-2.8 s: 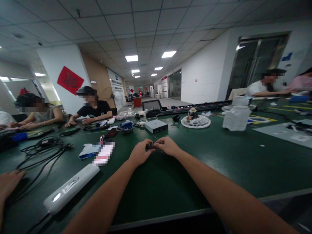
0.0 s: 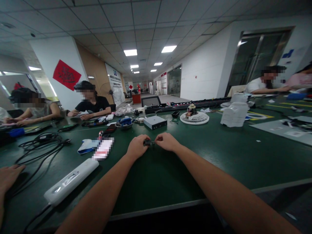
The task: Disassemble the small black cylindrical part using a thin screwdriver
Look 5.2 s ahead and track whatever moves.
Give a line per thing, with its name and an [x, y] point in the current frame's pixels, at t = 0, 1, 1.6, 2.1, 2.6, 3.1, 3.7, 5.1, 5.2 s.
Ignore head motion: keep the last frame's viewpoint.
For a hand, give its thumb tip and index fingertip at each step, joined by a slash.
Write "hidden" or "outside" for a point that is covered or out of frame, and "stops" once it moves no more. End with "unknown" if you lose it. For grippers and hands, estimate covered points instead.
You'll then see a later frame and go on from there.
left hand: [147, 145]/[150, 142] [149, 147]/[150, 141] [152, 148]/[152, 142] [153, 148]/[153, 142] [154, 151]/[155, 144] [148, 146]/[147, 140] [149, 146]/[149, 140] [151, 147]/[151, 142] [152, 148]/[152, 142]

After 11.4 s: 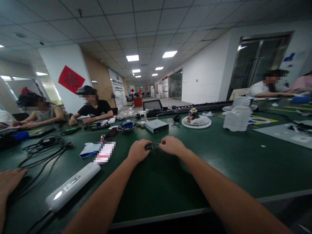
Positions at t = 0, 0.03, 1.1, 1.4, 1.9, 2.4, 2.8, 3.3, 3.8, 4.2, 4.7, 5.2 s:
thin screwdriver: [159, 144] [159, 144] [161, 135] [160, 137] [160, 137] [157, 139] [157, 144] [158, 146] [159, 144] [159, 138] [160, 140] [158, 140]
right hand: [160, 146]/[162, 147] [160, 147]/[163, 148] [156, 145]/[155, 145] [156, 148]/[156, 148] [155, 149]/[156, 146] [161, 142]/[158, 140] [160, 146]/[156, 146] [160, 149]/[157, 148] [158, 149]/[160, 147] [158, 142]/[157, 145] [156, 147]/[155, 145] [154, 149]/[156, 148]

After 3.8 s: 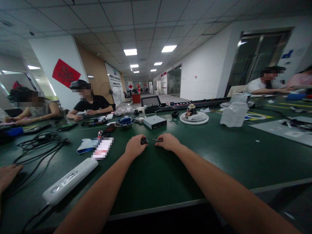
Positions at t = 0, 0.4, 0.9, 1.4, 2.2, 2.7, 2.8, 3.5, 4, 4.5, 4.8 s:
left hand: [146, 144]/[146, 139] [148, 145]/[148, 139] [151, 147]/[153, 140] [152, 148]/[154, 142] [148, 146]/[149, 140] [147, 145]/[150, 140] [146, 145]/[149, 140] [149, 145]/[150, 139] [151, 146]/[152, 139] [151, 148]/[154, 143] [151, 148]/[154, 143]
right hand: [156, 145]/[157, 142] [155, 138]/[155, 140] [153, 142]/[153, 141] [151, 144]/[153, 144] [157, 141]/[154, 142] [157, 143]/[155, 143] [157, 144]/[157, 143] [154, 138]/[151, 139] [153, 140]/[151, 139] [152, 145]/[153, 143] [152, 145]/[154, 143]

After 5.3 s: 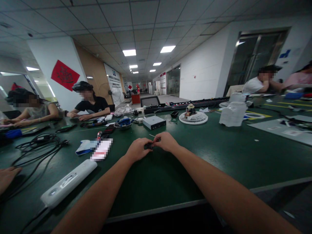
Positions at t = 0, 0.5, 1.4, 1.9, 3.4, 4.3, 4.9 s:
small black cylindrical part: [148, 146] [147, 143] [144, 141] [147, 144] [149, 145] [145, 142] [146, 144]
left hand: [151, 151]/[154, 144] [151, 148]/[153, 142] [147, 145]/[147, 139] [148, 148]/[151, 142] [151, 150]/[153, 143] [146, 147]/[147, 140] [147, 147]/[149, 141]
right hand: [153, 145]/[154, 144] [151, 144]/[153, 142] [156, 138]/[155, 139] [156, 143]/[154, 144] [153, 145]/[154, 144] [157, 142]/[154, 142] [157, 143]/[154, 143]

